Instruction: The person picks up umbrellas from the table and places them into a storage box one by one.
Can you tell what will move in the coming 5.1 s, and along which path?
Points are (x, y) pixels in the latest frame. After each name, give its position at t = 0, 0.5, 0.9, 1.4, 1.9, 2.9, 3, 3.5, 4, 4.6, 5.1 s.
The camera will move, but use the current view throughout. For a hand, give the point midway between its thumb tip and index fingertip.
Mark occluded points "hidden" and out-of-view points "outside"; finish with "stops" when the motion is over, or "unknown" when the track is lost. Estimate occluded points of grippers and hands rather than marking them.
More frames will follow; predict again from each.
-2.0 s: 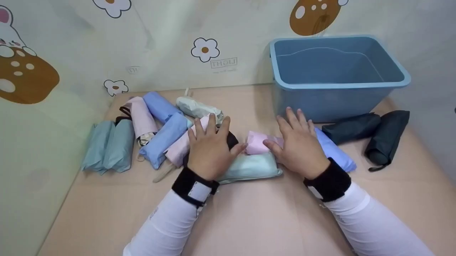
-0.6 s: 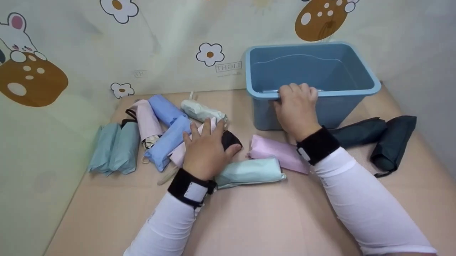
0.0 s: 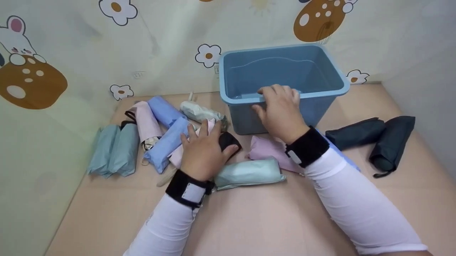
blue plastic storage box: (281, 87) (274, 86) stops
dark green folded umbrella: (392, 143) (392, 143) (392, 143) (392, 143) (392, 143) (397, 133) (403, 129) (375, 64) (324, 52) (302, 64) (298, 77)
left hand: (226, 135) (221, 123) (248, 105) (247, 109) stops
right hand: (253, 104) (256, 105) (257, 105) (273, 102) (376, 113) (397, 135) (406, 130) (377, 70) (325, 57) (303, 65) (298, 76)

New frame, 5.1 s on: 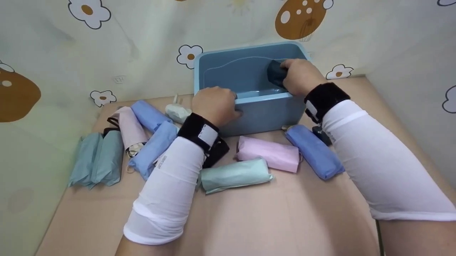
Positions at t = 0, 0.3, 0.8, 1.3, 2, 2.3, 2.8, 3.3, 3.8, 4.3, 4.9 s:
dark green folded umbrella: (281, 75) (277, 85) (275, 90) (269, 87) stops
dark green folded umbrella: (321, 134) (321, 134) (321, 134) (321, 134) (321, 134) (321, 134) (321, 134) (321, 134) (339, 129) (342, 129) (344, 135)
right hand: (282, 74) (278, 82) (276, 95) (273, 88) (285, 65) (311, 70) (345, 80) (336, 110) (326, 123) (320, 131) (338, 128)

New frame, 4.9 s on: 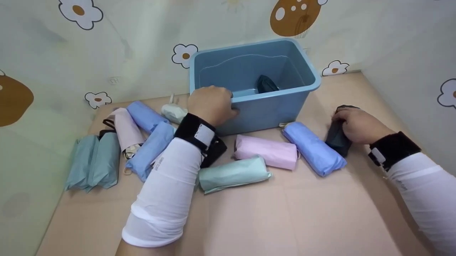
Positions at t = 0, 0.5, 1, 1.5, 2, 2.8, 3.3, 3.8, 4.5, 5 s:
dark green folded umbrella: (341, 131) (343, 132) (342, 131) (342, 132) (344, 133) (346, 134) (346, 134) (345, 134) (344, 112) (345, 81)
right hand: (335, 125) (343, 127) (333, 126) (327, 133) (328, 132) (343, 125) (344, 129) (346, 133) (344, 119) (343, 90)

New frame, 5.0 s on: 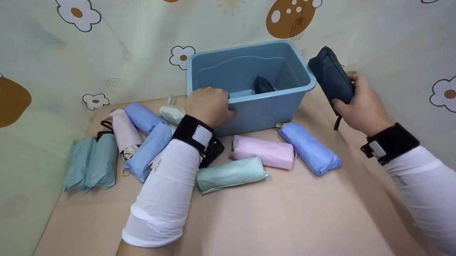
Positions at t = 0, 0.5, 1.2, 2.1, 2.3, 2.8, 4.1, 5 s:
dark green folded umbrella: (333, 78) (328, 58) (293, 51) (269, 64) (270, 68) (272, 83) (273, 88) (272, 88)
right hand: (338, 91) (332, 70) (299, 65) (277, 69) (276, 71) (277, 78) (274, 82) (273, 84)

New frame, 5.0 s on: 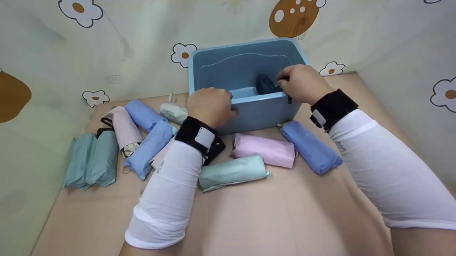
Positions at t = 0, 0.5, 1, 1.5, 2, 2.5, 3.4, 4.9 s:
right hand: (275, 83) (276, 83) (275, 84) (276, 85) (277, 85) (278, 84) (280, 85) (272, 106)

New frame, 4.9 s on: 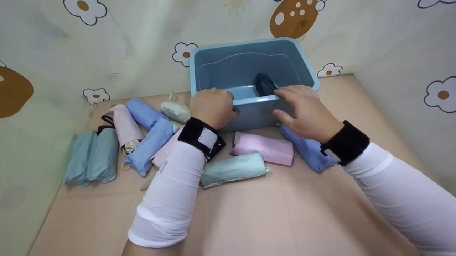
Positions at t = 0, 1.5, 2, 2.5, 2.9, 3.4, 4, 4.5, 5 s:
pink folded umbrella: (264, 148) (260, 145) (261, 137) (283, 103) (282, 66) (275, 82) (273, 86) (272, 88) (251, 93)
right hand: (272, 105) (270, 148) (271, 137) (296, 98) (295, 68) (285, 78) (283, 81) (281, 81) (280, 84)

